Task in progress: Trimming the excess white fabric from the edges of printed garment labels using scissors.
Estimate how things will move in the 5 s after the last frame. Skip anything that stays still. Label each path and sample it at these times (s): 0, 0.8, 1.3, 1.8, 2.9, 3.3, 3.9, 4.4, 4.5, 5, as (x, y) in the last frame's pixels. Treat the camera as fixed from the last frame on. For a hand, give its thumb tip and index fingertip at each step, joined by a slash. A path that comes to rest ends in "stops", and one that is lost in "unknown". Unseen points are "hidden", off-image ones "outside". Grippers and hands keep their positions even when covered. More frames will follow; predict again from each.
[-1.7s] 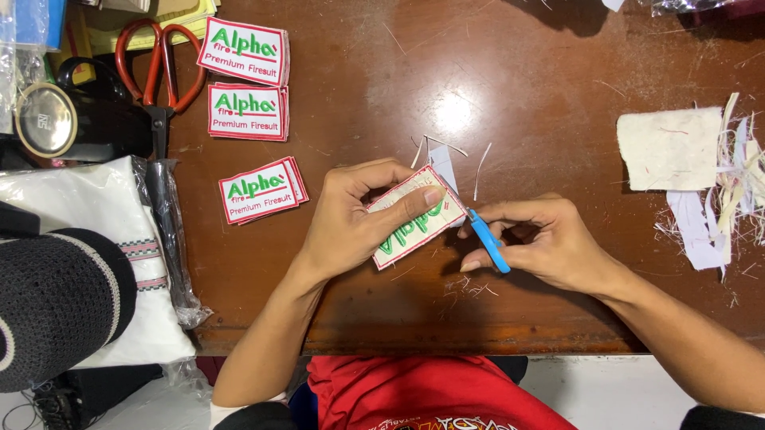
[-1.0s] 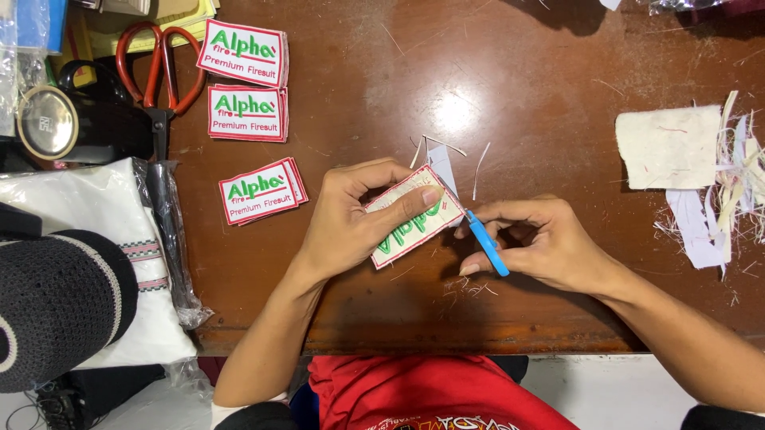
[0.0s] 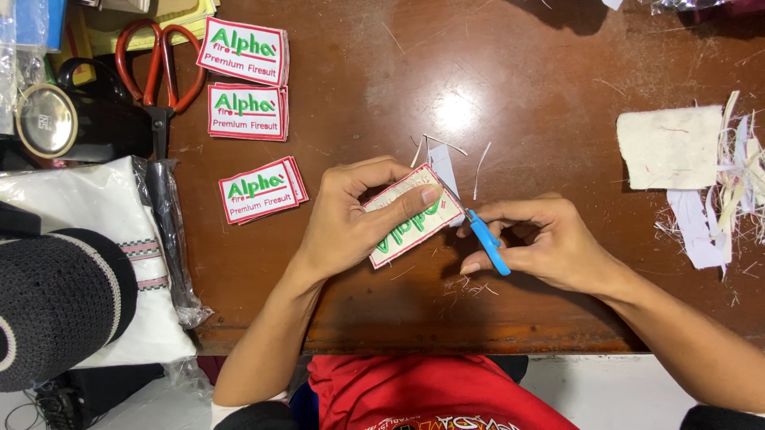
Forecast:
red-bordered Alpha garment label: (412, 217) (416, 221) (418, 222) (419, 224) (389, 217) (423, 247) (415, 239) (392, 223) stops
small blue-handled scissors: (477, 225) (478, 223) (478, 224) (478, 221) (511, 197) (490, 221) (532, 170) (500, 219) (496, 220) (494, 216)
left hand: (439, 197)/(434, 199) (444, 201)/(439, 204) (446, 203)/(444, 206) (447, 205)/(445, 207) (423, 209)/(426, 194) (456, 252)/(441, 243) (448, 241)/(433, 234) (429, 217)/(429, 210) stops
right hand: (465, 270)/(462, 233) (463, 263)/(460, 231) (463, 265)/(460, 228) (465, 261)/(462, 229) (502, 245)/(503, 186) (467, 239)/(478, 203) (492, 201)/(512, 169) (495, 268)/(496, 234) (491, 269)/(491, 238) (487, 259)/(476, 221)

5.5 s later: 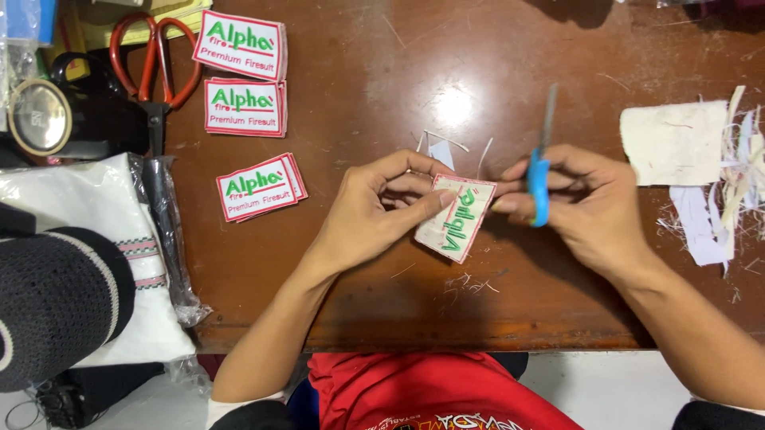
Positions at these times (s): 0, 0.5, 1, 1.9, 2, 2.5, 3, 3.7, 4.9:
red-bordered Alpha garment label: (455, 215) (470, 222) (476, 214) (492, 187) (492, 188) (492, 195) (473, 186) (480, 191) (515, 172)
small blue-handled scissors: (539, 165) (524, 171) (526, 198) (552, 218) (557, 212) (552, 177) (499, 233) (495, 224) (584, 135)
left hand: (450, 200)/(449, 182) (448, 181)/(448, 176) (471, 202)/(462, 170) (460, 205)/(460, 192) (464, 205)/(462, 195) (459, 199)/(457, 191) (434, 180)/(440, 174) (440, 186)/(446, 180) (462, 203)/(465, 184)
right hand: (502, 212)/(513, 176) (489, 208)/(502, 181) (488, 216)/(514, 184) (518, 190)/(542, 190) (519, 194)/(547, 187) (504, 202)/(533, 176) (495, 287)/(490, 264) (489, 275)/(483, 253) (534, 171)/(561, 146)

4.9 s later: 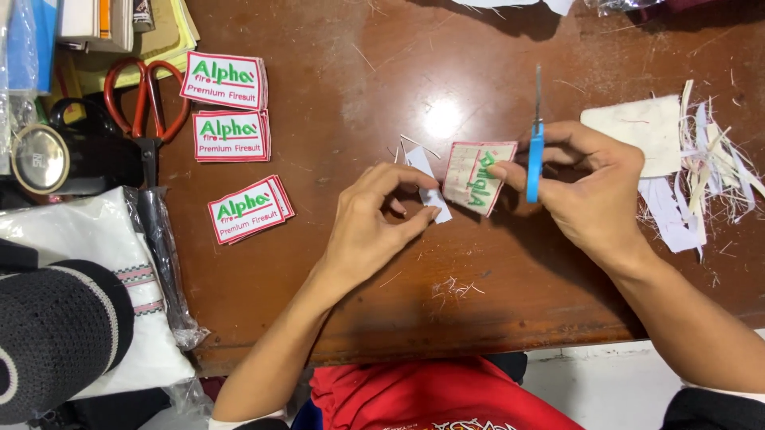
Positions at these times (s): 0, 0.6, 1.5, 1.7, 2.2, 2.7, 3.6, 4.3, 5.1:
red-bordered Alpha garment label: (479, 176) (474, 220) (469, 209) (469, 209) (467, 207) (470, 198) (465, 200) (467, 178) (460, 170)
small blue-handled scissors: (537, 136) (489, 184) (485, 185) (487, 186) (480, 192) (491, 185) (495, 181) (467, 227) (476, 249)
left hand: (434, 208)/(434, 190) (447, 212)/(449, 190) (439, 207)/(437, 201) (437, 218)/(438, 216) (449, 211)/(446, 211) (452, 211)/(445, 193) (439, 209)/(439, 205) (406, 190)/(407, 187) (395, 181)/(398, 182)
right hand: (495, 173)/(518, 148) (459, 218)/(471, 193) (466, 210)/(474, 187) (465, 210)/(474, 187) (475, 208)/(477, 188) (470, 203)/(481, 179) (475, 203)/(490, 163) (466, 274)/(458, 265) (483, 308)/(472, 285)

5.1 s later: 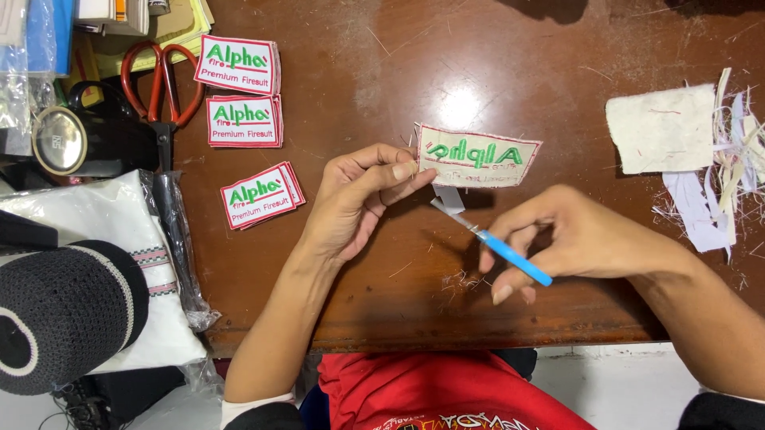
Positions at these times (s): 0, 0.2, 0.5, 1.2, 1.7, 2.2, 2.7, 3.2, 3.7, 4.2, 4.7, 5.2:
red-bordered Alpha garment label: (476, 158) (480, 157) (494, 152) (479, 172) (450, 173) (450, 191) (451, 191) (452, 190) (446, 194) (446, 201) stops
small blue-handled scissors: (489, 240) (606, 140) (567, 125) (550, 136) (544, 134) (517, 161) (517, 159) (520, 158) (513, 163) (512, 169) stops
left hand: (408, 168)/(411, 169) (412, 169)/(414, 168) (429, 178)/(432, 179) (419, 178)/(409, 124) (432, 190)/(422, 144) (437, 181)/(434, 170) (399, 148)/(414, 163) (389, 142)/(410, 150) (429, 174)/(429, 172) (442, 195)/(438, 150) (441, 193)/(440, 179) (434, 191)/(439, 168)
right hand: (494, 300)/(484, 276) (535, 141)/(579, 127) (517, 157)/(544, 126) (508, 177)/(523, 144) (500, 182)/(515, 152) (483, 206)/(491, 170) (484, 203)/(494, 171) (487, 202)/(496, 168) (481, 205)/(486, 171) (480, 212)/(486, 175) stops

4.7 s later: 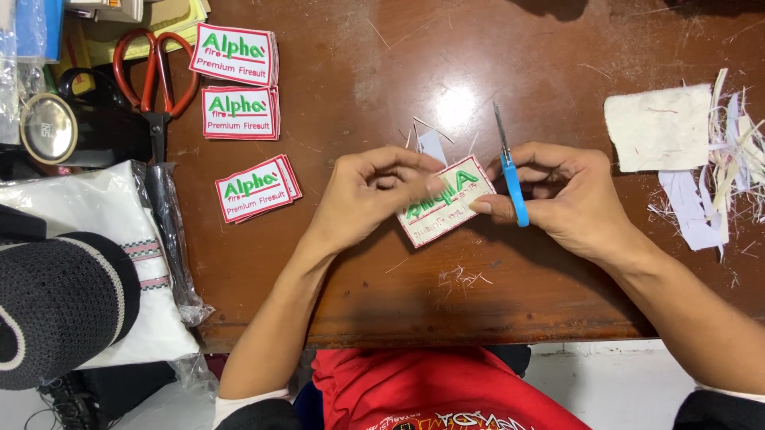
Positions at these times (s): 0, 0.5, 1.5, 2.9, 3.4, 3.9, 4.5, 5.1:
red-bordered Alpha garment label: (445, 202) (447, 200) (454, 166) (406, 159) (408, 160) (409, 160) (423, 162) (438, 173)
small blue-handled scissors: (508, 166) (511, 165) (525, 144) (475, 198) (477, 199) (475, 197) (515, 158) (507, 170)
left hand: (441, 188)/(440, 174) (435, 186)/(439, 163) (436, 193)/(446, 138) (426, 169)/(401, 142) (439, 172)/(409, 145) (441, 172)/(411, 145) (421, 168)/(432, 153) (467, 188)/(457, 162)
right hand: (478, 211)/(481, 176) (479, 209)/(485, 174) (485, 185)/(500, 153) (457, 244)/(455, 217) (456, 242)/(455, 212) (453, 241)/(456, 213) (485, 201)/(480, 182) (470, 208)/(482, 179)

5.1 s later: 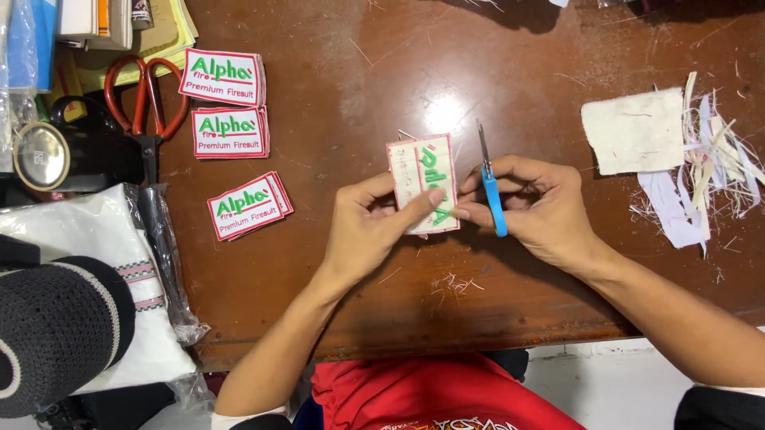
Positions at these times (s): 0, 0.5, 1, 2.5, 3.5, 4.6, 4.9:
red-bordered Alpha garment label: (423, 184) (374, 169) (377, 171) (394, 176) (397, 179) (404, 183) (408, 186)
small blue-handled scissors: (489, 179) (454, 218) (454, 218) (458, 214) (459, 219) (460, 212) (462, 209)
left hand: (451, 198)/(441, 173) (398, 173)/(379, 158) (403, 179)/(379, 160) (422, 186)/(399, 161) (425, 189)/(402, 164) (428, 197)/(406, 170) (430, 199)/(411, 172)
right hand: (456, 217)/(466, 188) (441, 271)/(435, 234) (438, 266)/(435, 239) (438, 259)/(436, 234) (439, 262)/(440, 228) (440, 254)/(444, 224) (439, 250)/(443, 229)

